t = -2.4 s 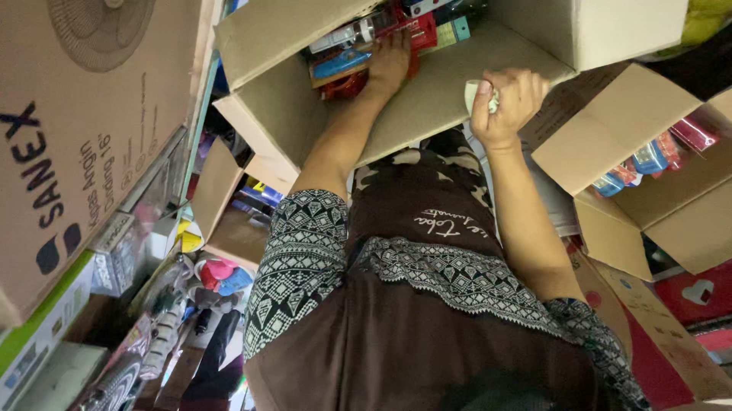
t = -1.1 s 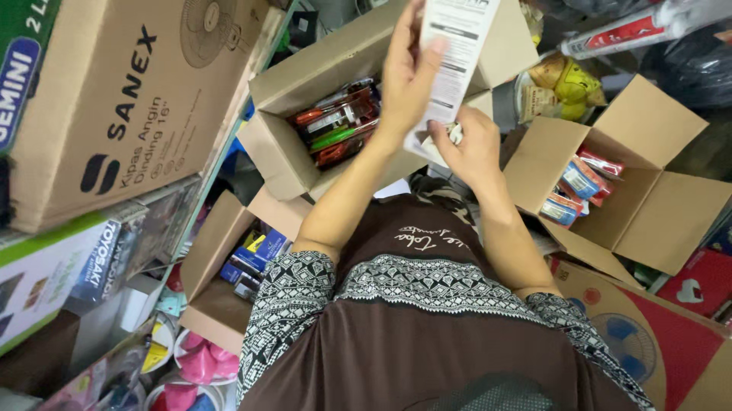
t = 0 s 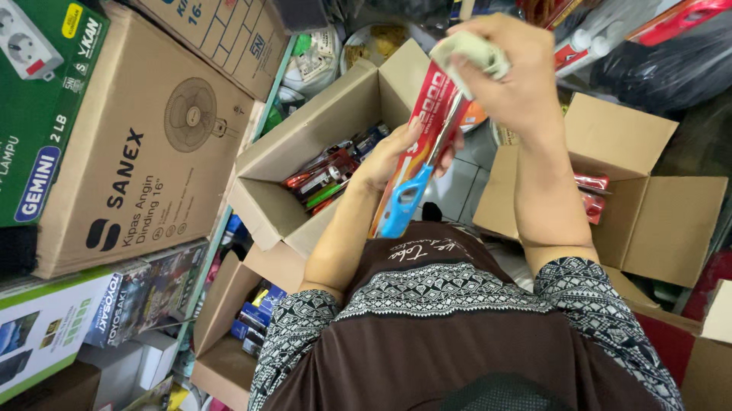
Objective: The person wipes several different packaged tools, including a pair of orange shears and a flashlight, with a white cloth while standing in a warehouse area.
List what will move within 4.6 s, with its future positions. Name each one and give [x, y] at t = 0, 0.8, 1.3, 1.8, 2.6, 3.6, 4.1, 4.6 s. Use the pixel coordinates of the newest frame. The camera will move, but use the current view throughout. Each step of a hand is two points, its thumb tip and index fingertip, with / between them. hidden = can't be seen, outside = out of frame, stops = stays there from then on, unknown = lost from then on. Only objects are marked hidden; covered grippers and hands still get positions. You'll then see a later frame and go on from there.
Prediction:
blue utility lighter in red package: [426, 139] [443, 135] [445, 71] [440, 52] [460, 70] [436, 69] [434, 92] [419, 81]
white cloth: [471, 55] [523, 69] [492, 100] [465, 129] [458, 155] [449, 134] [445, 83] [454, 143]
left hand: [412, 120]/[454, 125] [422, 105]/[469, 131] [418, 49]/[470, 73] unknown
right hand: [460, 48]/[469, 28] [499, 57]/[492, 51] unknown

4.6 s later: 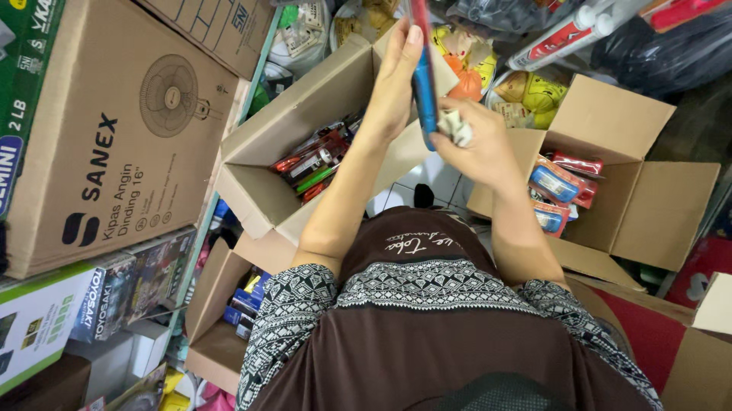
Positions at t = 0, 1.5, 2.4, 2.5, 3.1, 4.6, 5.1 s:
blue utility lighter in red package: [421, 57] [432, 73] [433, 68] [423, 61] [427, 68] [427, 52] [531, 73]
white cloth: [455, 127] [474, 72] [437, 147] [444, 161] [469, 144] [497, 170] [523, 147]
left hand: [415, 36]/[412, 12] [424, 84]/[443, 78] [416, 41]/[448, 46] [398, 25]/[438, 29] [410, 35]/[449, 38] [387, 15]/[436, 16] [515, 70]/[528, 75]
right hand: [432, 140]/[436, 109] [470, 72]/[469, 56] [445, 166]/[428, 139] [454, 174]/[437, 147] [466, 144]/[461, 122] [493, 174]/[493, 160] [497, 142]/[513, 121]

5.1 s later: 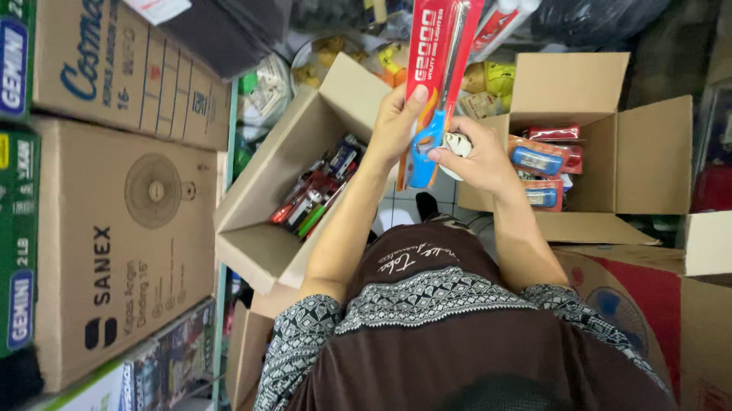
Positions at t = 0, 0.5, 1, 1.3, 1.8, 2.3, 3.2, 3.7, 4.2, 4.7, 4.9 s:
blue utility lighter in red package: [437, 86] [580, 8] outside outside outside stops
green utility lighter in red package: [317, 215] [317, 215] [317, 215] [317, 215] [317, 215] [317, 215] [317, 215] [317, 215] [321, 185] [335, 149] [338, 150]
white cloth: [456, 150] [606, 44] outside outside outside [415, 134] [366, 143] [362, 131] [362, 122] [361, 182] [354, 206]
left hand: [424, 87]/[439, 85] [563, 74]/[561, 2] [623, 20]/outside [621, 16]/outside [578, 34]/outside [391, 153]/[386, 132] [346, 197]/[336, 183] [336, 179]/[335, 169] [328, 164]/[328, 157] [301, 133]/[306, 124] [292, 132]/[305, 116]
right hand: [432, 153]/[439, 130] [582, 38]/outside outside outside outside [416, 124]/[415, 114] [366, 135]/[363, 130] [365, 125]/[361, 119] [365, 113]/[362, 109] [356, 193]/[348, 165] [347, 225]/[335, 193]

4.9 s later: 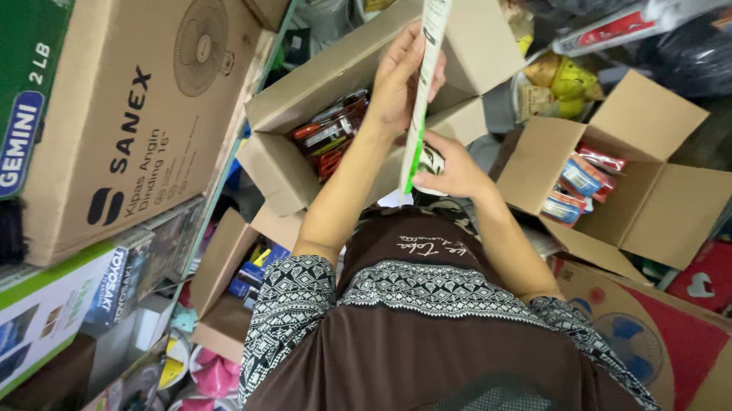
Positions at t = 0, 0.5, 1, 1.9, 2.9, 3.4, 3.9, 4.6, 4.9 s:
green utility lighter in red package: [427, 86] [423, 99] [427, 117] [446, 150] [446, 130] [435, 103] [470, 115] [449, 96] [447, 91]
white cloth: [429, 160] [478, 166] [450, 80] [529, 66] [506, 100] [495, 122] [534, 103] [470, 165] [456, 156]
left hand: [417, 42]/[438, 29] [404, 57]/[457, 47] [419, 70]/[453, 54] [462, 95]/[501, 116] [470, 95]/[483, 86] [441, 66]/[469, 61] [495, 95]/[514, 79] [431, 48]/[483, 37] [436, 34]/[481, 36]
right hand: [414, 177]/[412, 136] [474, 154]/[481, 124] [454, 88]/[446, 65] [513, 63]/[523, 44] [493, 100]/[501, 76] [485, 134]/[491, 104] [530, 95]/[538, 70] [465, 164]/[462, 145] [458, 168]/[456, 143]

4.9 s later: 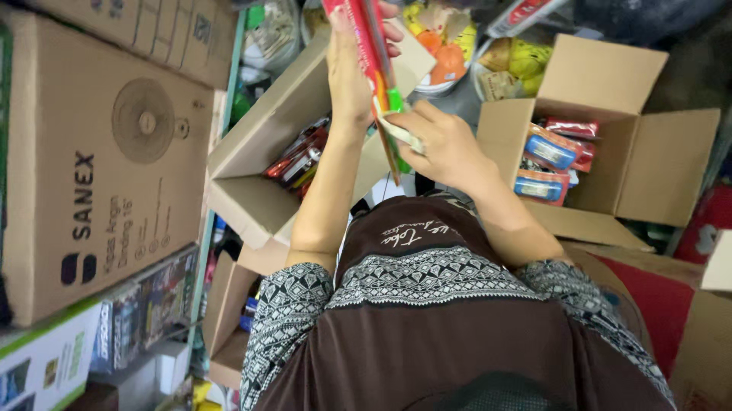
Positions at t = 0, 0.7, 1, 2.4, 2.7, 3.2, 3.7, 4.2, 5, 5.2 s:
green utility lighter in red package: [377, 74] hidden hidden hidden hidden hidden [397, 96] [404, 108] [412, 128] [413, 130]
white cloth: [398, 131] [433, 137] [433, 112] [412, 144] [481, 117] [431, 135] [440, 132] [469, 115] [466, 71] [465, 73]
right hand: [405, 142]/[394, 119] [424, 143]/[420, 129] [428, 122]/[423, 99] [414, 157]/[402, 129] [466, 121]/[467, 101] [429, 139]/[430, 120] [425, 141]/[427, 110] [463, 93]/[467, 92] [455, 50]/[458, 47] [453, 53]/[458, 50]

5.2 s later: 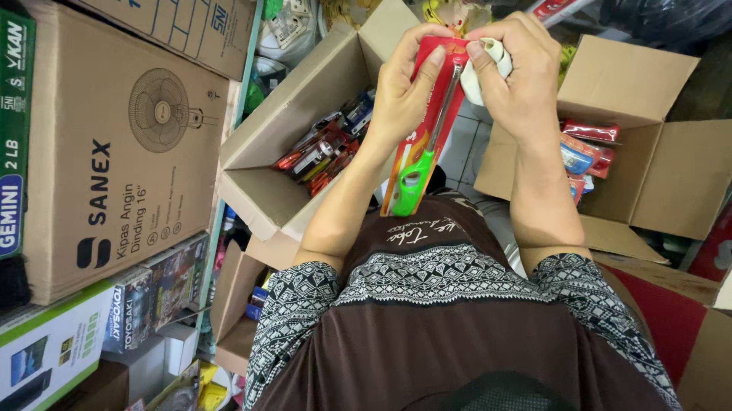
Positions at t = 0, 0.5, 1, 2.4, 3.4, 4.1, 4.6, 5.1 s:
green utility lighter in red package: [429, 126] [436, 126] [489, 97] outside outside hidden hidden hidden
white cloth: [485, 69] [494, 71] [540, 85] outside outside [470, 79] [422, 102] hidden
left hand: [441, 51]/[448, 31] [450, 58]/[457, 30] [510, 41]/[519, 29] outside outside [466, 110]/[460, 72] [403, 139]/[392, 117] [342, 125]/[340, 111]
right hand: [474, 47]/[479, 45] [482, 47]/[486, 45] [532, 62]/[538, 56] outside outside [478, 93]/[478, 61] [427, 95]/[422, 76] unknown

